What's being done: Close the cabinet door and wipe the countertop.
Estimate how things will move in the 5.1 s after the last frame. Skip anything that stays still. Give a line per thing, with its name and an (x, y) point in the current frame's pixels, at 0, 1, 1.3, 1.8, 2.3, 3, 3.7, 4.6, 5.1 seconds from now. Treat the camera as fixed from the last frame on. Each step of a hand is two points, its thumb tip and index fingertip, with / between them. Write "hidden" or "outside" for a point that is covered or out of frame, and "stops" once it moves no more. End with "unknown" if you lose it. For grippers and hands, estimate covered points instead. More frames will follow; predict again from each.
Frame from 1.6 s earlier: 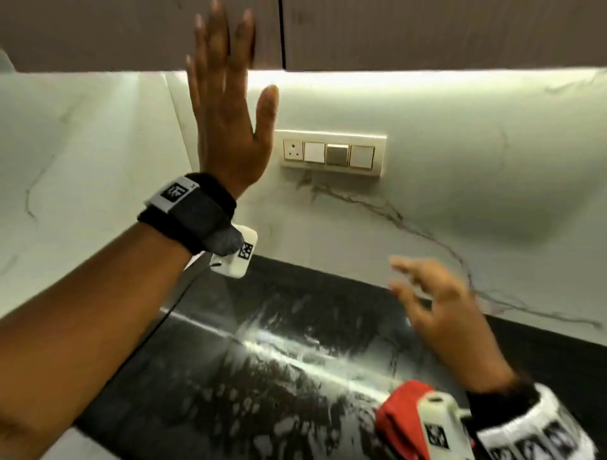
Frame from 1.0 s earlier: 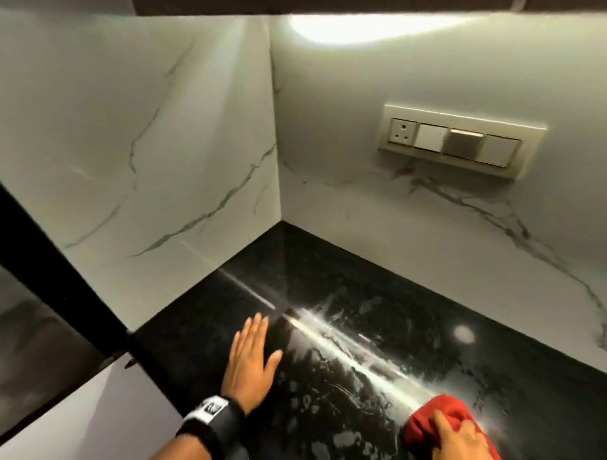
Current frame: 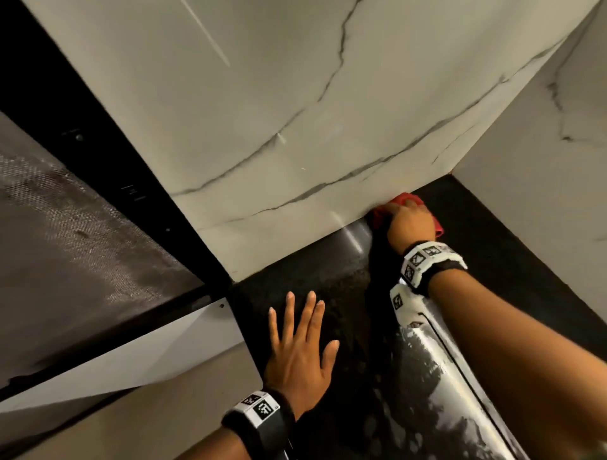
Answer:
red cloth: (408, 209) (487, 227) (355, 302) (506, 283) (471, 345) outside outside outside outside
left hand: (334, 340)/(321, 304) (297, 291)/(304, 271) (292, 292)/(304, 275) (332, 339)/(336, 310) (334, 340)/(338, 311) (375, 413)/(374, 375) (369, 419)/(361, 379) outside/(386, 424) outside
right hand: (380, 221)/(376, 212) (484, 255)/(470, 231) (366, 316)/(351, 303) (517, 312)/(488, 285) (459, 349)/(447, 334) outside/(595, 334) outside outside outside

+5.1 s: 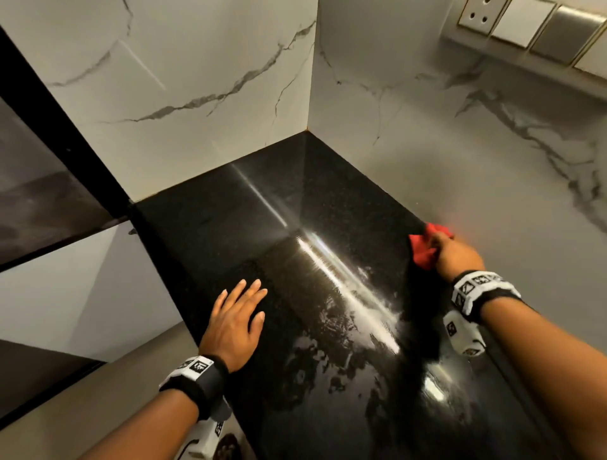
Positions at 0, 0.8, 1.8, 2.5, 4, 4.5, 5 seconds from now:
red cloth: (429, 245) (309, 391) outside (445, 342) outside (539, 407) outside
left hand: (260, 314)/(265, 292) (275, 339)/(281, 316) (286, 362)/(292, 340) (315, 397)/(319, 366) outside/(387, 442) outside/(401, 445) outside
right hand: (432, 256)/(423, 237) (315, 383)/(309, 369) outside (445, 359)/(431, 338) outside (548, 427)/(523, 399) outside

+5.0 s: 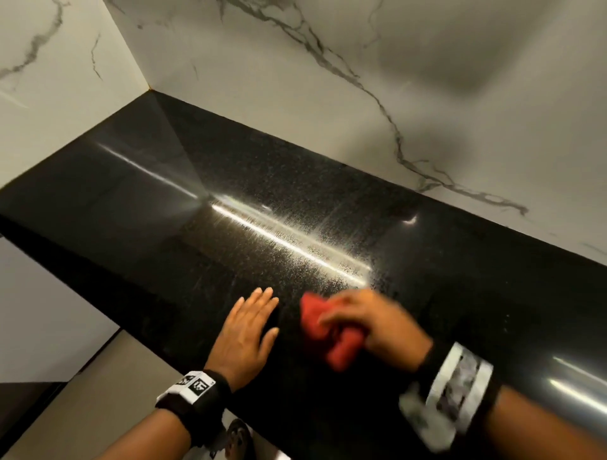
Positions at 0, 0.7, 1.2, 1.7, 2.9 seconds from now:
red cloth: (330, 329) (329, 367) (464, 230) (419, 286) outside
left hand: (273, 328)/(273, 299) (290, 335)/(289, 305) (336, 352)/(338, 318) (336, 354)/(341, 318) outside
right hand: (347, 349)/(315, 335) (342, 352)/(328, 338) (484, 243)/(457, 229) (432, 300)/(410, 285) outside

